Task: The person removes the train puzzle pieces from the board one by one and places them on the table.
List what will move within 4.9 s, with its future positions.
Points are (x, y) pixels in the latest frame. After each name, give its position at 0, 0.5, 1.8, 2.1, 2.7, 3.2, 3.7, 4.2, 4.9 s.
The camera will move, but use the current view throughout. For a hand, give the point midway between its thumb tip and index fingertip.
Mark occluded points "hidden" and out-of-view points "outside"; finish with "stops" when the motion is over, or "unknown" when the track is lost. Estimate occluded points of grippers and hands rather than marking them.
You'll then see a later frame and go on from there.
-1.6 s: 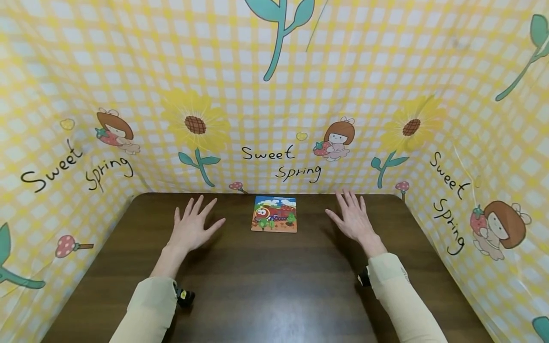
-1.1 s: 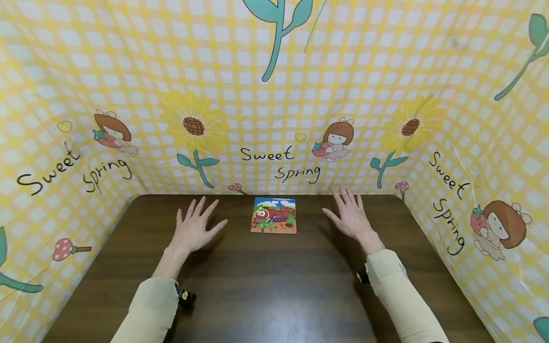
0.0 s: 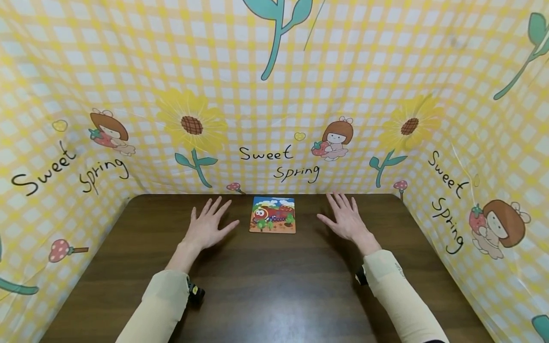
train puzzle board: (273, 214) (273, 214) hidden hidden (252, 237) (251, 240) stops
white and red puzzle piece: (285, 206) (285, 206) hidden hidden (265, 226) stops
blue sky puzzle piece: (273, 204) (273, 204) hidden hidden (252, 224) stops
cloud and greenery puzzle piece: (262, 205) (262, 205) hidden hidden (240, 226) (239, 229) (239, 230) (242, 230) hidden
left hand: (227, 210) (244, 214) unknown
right hand: (314, 203) (298, 211) unknown

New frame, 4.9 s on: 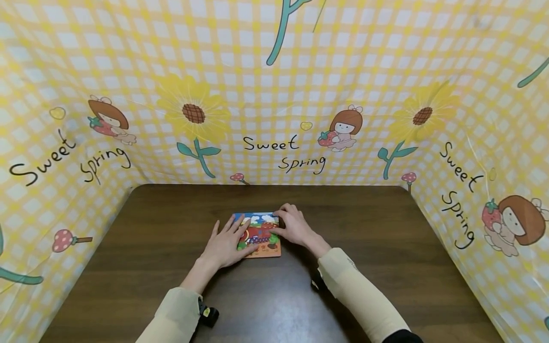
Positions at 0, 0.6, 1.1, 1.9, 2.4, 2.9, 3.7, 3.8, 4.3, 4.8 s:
white and red puzzle piece: (269, 222) (269, 222) (269, 220) (269, 221) (269, 220) (268, 219) (270, 216) (272, 215) (285, 217) (298, 222)
right hand: (262, 222) (259, 220) (259, 220) (258, 219) (259, 219) (257, 217) (263, 214) (264, 213) (277, 213) (290, 219)

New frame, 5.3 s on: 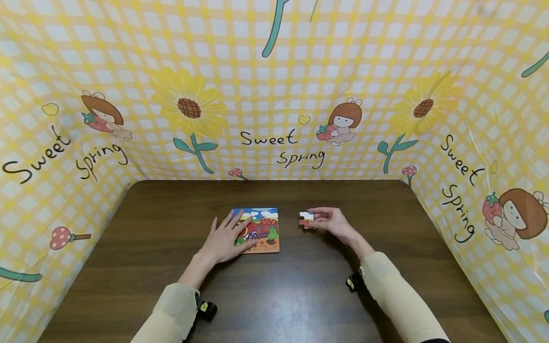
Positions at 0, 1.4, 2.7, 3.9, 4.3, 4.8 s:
white and red puzzle piece: (306, 219) (327, 217) stops
right hand: (299, 217) (319, 215) (310, 210) (252, 216) stops

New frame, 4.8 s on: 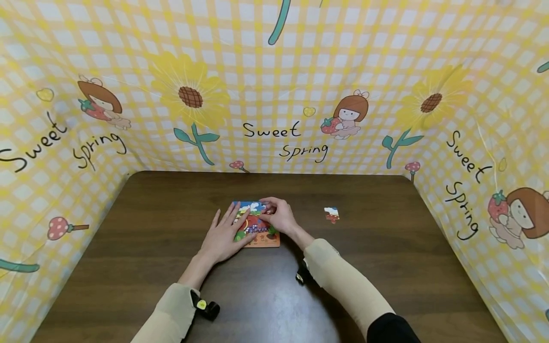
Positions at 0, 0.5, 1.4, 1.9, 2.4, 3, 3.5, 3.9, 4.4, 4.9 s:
blue sky puzzle piece: (256, 208) (256, 208) (258, 208) (271, 205) (301, 205) (311, 211) stops
right hand: (250, 208) (249, 207) (253, 206) (268, 204) (296, 204) (306, 210) (309, 211) (311, 213) (303, 203) (276, 200)

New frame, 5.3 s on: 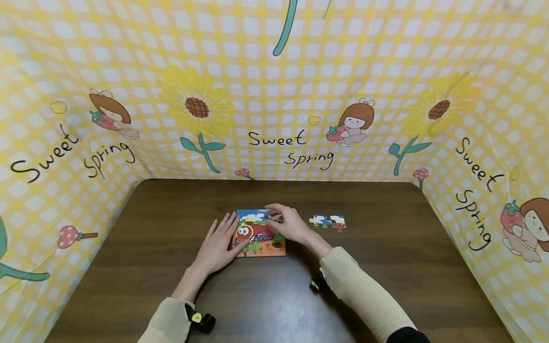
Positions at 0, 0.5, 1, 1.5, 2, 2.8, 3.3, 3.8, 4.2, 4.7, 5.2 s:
cloud and greenery puzzle piece: (250, 218) (250, 218) (250, 218) (250, 218) (247, 219) (248, 218) (246, 217) (245, 217) (248, 215) (260, 212) (279, 213)
right hand: (257, 213) (247, 217) (246, 217) (246, 218) (245, 218) (241, 215) (240, 214) (238, 214) (243, 211) (255, 208) (273, 210)

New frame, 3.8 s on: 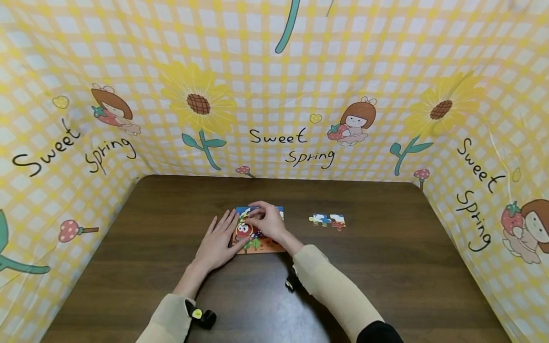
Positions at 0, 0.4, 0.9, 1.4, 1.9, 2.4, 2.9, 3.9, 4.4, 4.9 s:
cloud and greenery puzzle piece: (245, 214) (248, 212) (260, 210) (279, 211) (294, 216) (304, 219) (305, 220) (301, 219) hidden hidden
right hand: (238, 212) (244, 208) (255, 206) (274, 208) (286, 212) (296, 215) (299, 218) (292, 214) (270, 223) (265, 223)

